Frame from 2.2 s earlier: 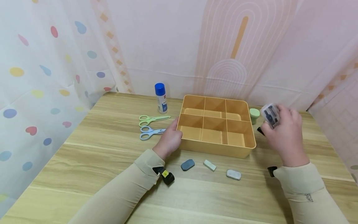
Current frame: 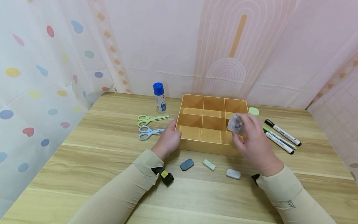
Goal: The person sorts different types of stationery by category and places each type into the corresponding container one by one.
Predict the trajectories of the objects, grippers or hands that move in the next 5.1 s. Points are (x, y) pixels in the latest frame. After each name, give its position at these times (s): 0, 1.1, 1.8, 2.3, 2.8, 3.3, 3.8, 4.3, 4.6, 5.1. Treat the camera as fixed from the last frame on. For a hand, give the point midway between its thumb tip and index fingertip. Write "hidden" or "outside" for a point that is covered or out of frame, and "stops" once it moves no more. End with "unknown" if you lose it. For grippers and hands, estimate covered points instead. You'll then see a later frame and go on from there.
clear plastic compass case: (237, 125) (232, 127) (231, 128) stops
right hand: (227, 124) (223, 126) stops

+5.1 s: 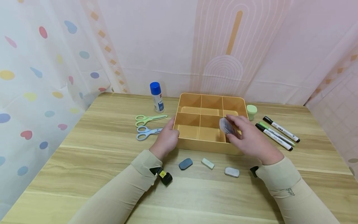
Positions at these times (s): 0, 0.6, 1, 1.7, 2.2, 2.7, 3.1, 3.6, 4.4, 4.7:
right hand: (218, 125) (219, 124) (227, 119) (241, 105) (246, 102) (243, 104) (241, 107) stops

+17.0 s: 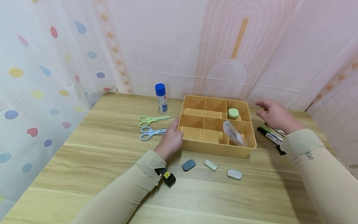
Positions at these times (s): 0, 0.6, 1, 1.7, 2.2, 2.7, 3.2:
right hand: (246, 108) (257, 112) (263, 115) (265, 120) (265, 122) stops

